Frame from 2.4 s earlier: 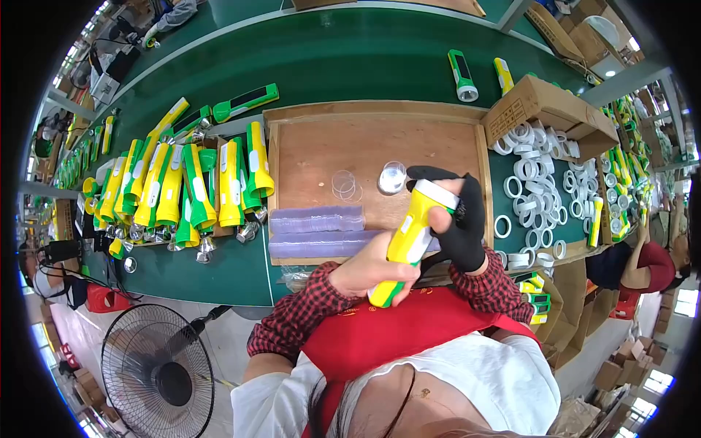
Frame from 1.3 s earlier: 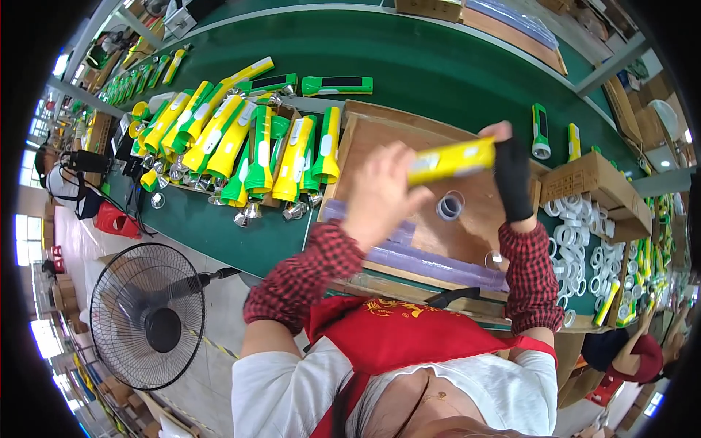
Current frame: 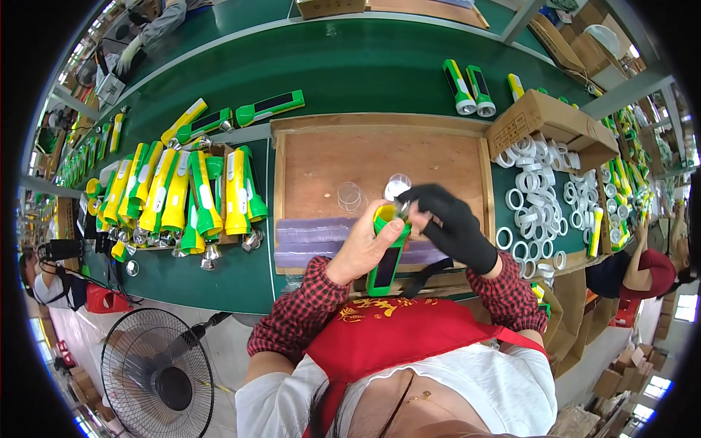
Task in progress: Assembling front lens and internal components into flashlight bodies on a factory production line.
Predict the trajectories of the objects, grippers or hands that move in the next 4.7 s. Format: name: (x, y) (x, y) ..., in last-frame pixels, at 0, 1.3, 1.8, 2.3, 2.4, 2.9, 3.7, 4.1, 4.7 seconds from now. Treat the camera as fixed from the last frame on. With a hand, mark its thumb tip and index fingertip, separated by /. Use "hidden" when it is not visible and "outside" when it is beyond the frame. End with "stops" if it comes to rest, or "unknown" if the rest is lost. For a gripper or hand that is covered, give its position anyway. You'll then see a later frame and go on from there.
yellow-green flashlight: (387, 252) (389, 279) (393, 287) (389, 288) (390, 278) (412, 273) (408, 231) (402, 252) (429, 61)
yellow-green flashlight: (269, 106) (269, 106) (269, 106) (269, 106) (269, 106) (269, 106) (269, 106) (269, 106) (308, 101)
white plastic ring: hidden hidden (411, 248) (398, 266) (404, 252) (430, 228) (441, 198) (440, 120) (437, 75)
left hand: (400, 221)/(400, 207) (395, 247)/(398, 240) (407, 262)/(410, 250) (379, 230)/(411, 241) (388, 238)/(415, 232) (404, 287)/(428, 288) (423, 247)/(415, 222) (419, 281)/(419, 265) (281, 91)/(278, 100)
right hand: (415, 220)/(415, 216) (506, 245)/(509, 231) (413, 258)/(408, 243) (389, 280)/(395, 254) (393, 268)/(398, 242) (426, 251)/(425, 216) (418, 209)/(416, 192) (431, 223)/(418, 211) (431, 82)/(441, 69)

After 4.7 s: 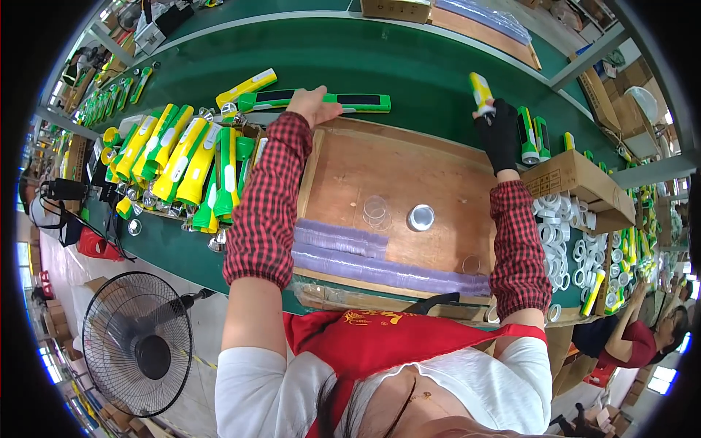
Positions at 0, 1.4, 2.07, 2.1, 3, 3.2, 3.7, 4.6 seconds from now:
yellow-green flashlight: (482, 94) (517, 139) stops
yellow-green flashlight: (353, 103) (403, 306) (396, 302) (397, 302) (404, 315) (402, 318) (405, 309) (429, 255)
white plastic ring: (486, 111) (524, 178) stops
white plastic ring: hidden hidden hidden hidden (438, 266) (410, 285) (421, 282) (462, 231)
left hand: (326, 84)/(320, 93) (416, 264)/(426, 264) (406, 261)/(412, 259) (405, 261)/(411, 260) (423, 293)/(426, 279) (418, 297)/(424, 282) (408, 287)/(429, 277) (430, 281)/(429, 257)
right hand: (477, 114)/(490, 104) (423, 277)/(423, 242) (423, 252)/(427, 228) (422, 267)/(421, 242) (438, 282)/(441, 255) (420, 295)/(414, 283) (411, 300)/(419, 280) (474, 229)/(448, 217)

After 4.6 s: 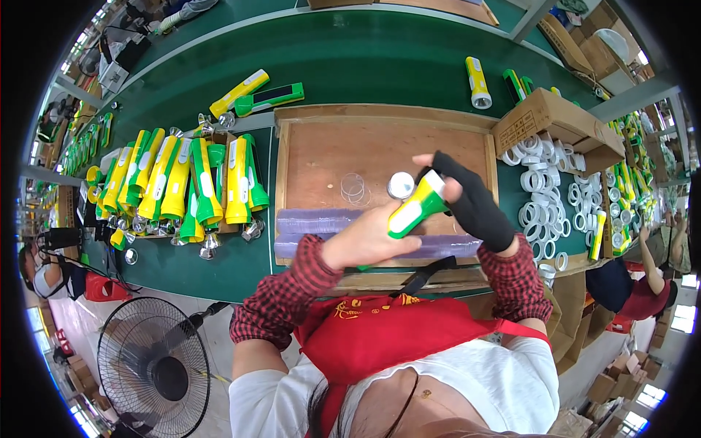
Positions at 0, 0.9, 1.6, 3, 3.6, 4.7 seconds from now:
yellow-green flashlight: (407, 214) (438, 71) (483, 84) stops
yellow-green flashlight: (269, 99) (271, 99) (363, 179) (395, 278) (393, 283) (404, 261)
white plastic ring: (437, 183) hidden (474, 97) stops
left hand: (419, 243)/(413, 220) (250, 99)/(243, 107) (405, 155)/(385, 126) (387, 228)/(398, 228) (402, 253)/(408, 243) (414, 278)/(430, 263)
right hand: (447, 177)/(421, 173) (435, 97)/(441, 85) (399, 105)/(387, 96) (405, 253)/(397, 231) (521, 236)/(529, 229) (418, 238)/(426, 213)

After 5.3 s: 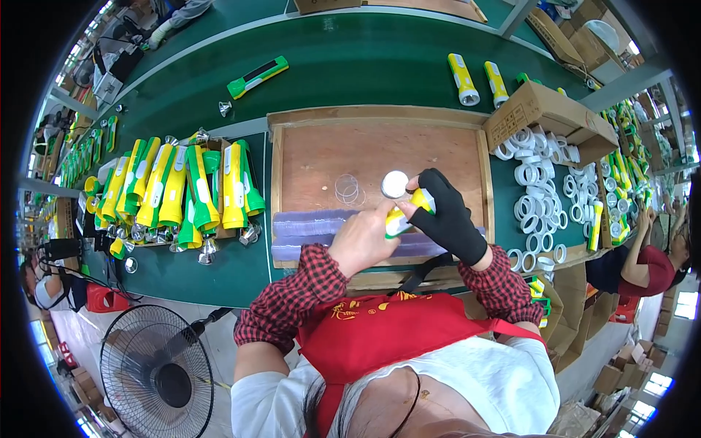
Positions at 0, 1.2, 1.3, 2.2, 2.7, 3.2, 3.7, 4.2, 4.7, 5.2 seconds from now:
yellow-green flashlight: (396, 219) (428, 68) (426, 64) (453, 77) stops
yellow-green flashlight: (257, 77) (275, 61) (297, 49) (377, 278) (382, 276) (395, 277) (389, 285) (380, 293) (394, 266) (399, 269)
white plastic ring: (428, 199) hidden hidden (459, 96) stops
white plastic ring: hidden hidden hidden hidden hidden hidden (447, 217) (393, 266) (422, 219) (443, 243)
clear round lens: hidden hidden hidden hidden (404, 187) (388, 241) (389, 252) hidden hidden hidden
left hand: (395, 234)/(394, 205) (258, 61)/(257, 69) (273, 45)/(269, 51) (388, 230)/(397, 227) (385, 232)/(393, 228) (396, 241)/(399, 236) (399, 256)/(404, 246) (376, 244)/(408, 253) (412, 284)/(415, 277) (413, 300)/(420, 288)
right hand: (402, 210)/(413, 187) (426, 88)/(432, 80) (419, 84)/(424, 81) (398, 234)/(391, 220) (400, 201)/(404, 175) (494, 197)/(501, 190) (447, 232)/(451, 201) (384, 279)/(390, 259) (414, 241)/(410, 216) (422, 273)/(417, 247)

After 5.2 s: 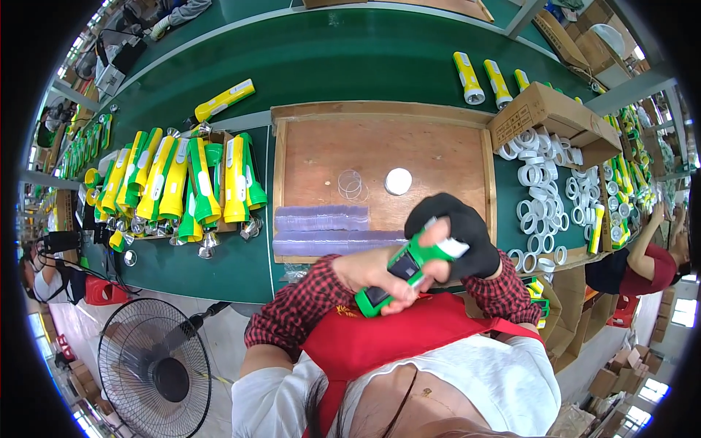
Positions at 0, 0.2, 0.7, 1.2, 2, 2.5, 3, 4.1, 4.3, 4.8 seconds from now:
yellow-green flashlight: (407, 268) (400, 213) (392, 202) (390, 200) (387, 175) (378, 204) (449, 67) (470, 74) stops
yellow-green flashlight: (234, 178) (234, 178) (234, 178) (234, 178) (234, 178) (234, 178) (234, 178) (354, 193) (369, 226) (379, 260)
white plastic ring: (449, 243) (432, 193) (415, 172) (411, 160) (405, 139) (404, 155) hidden (474, 91) stops
left hand: (417, 299)/(424, 287) (404, 234)/(399, 206) (402, 215)/(389, 193) (406, 235)/(394, 208) (397, 200)/(381, 182) (393, 220)/(400, 221) (236, 207)/(239, 185) (368, 209)/(349, 160) (399, 213)/(385, 184) (390, 220)/(392, 216)
right hand: (427, 273)/(423, 246) (408, 202)/(418, 180) (420, 159)/(409, 166) (408, 150)/(396, 165) (409, 123)/(393, 137) (407, 129)/(384, 160) (444, 82)/(456, 70) (385, 142)/(368, 154) (416, 165)/(403, 158) (397, 194)/(406, 171)

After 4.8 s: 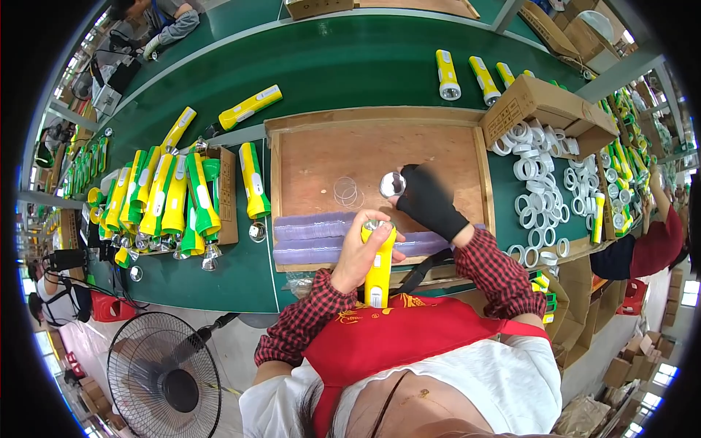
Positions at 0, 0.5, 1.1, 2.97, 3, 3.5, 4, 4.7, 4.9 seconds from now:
yellow-green flashlight: (378, 264) (380, 268) (385, 276) (404, 258) (403, 257) (406, 270) (401, 267) (395, 199) (400, 208)
white plastic ring: hidden hidden hidden (424, 215) (424, 213) (446, 238) (447, 240) (426, 177) (432, 187)
clear round lens: (394, 184) (387, 228) (387, 243) hidden hidden hidden hidden hidden hidden
left hand: (386, 224)/(388, 220) (373, 225)/(388, 223) (393, 244)/(396, 238) (418, 285)/(429, 267) (418, 284)/(430, 267) (414, 297)/(427, 276) (411, 294)/(430, 272) (392, 219)/(386, 201) (398, 226)/(388, 205)
right hand: (393, 198)/(400, 175) (400, 248)/(390, 228) (525, 219)/(533, 212) (417, 241)/(414, 206) (416, 240)/(412, 206) (418, 263)/(413, 237) (421, 264)/(411, 235) (406, 182)/(409, 171) (409, 199)/(410, 175)

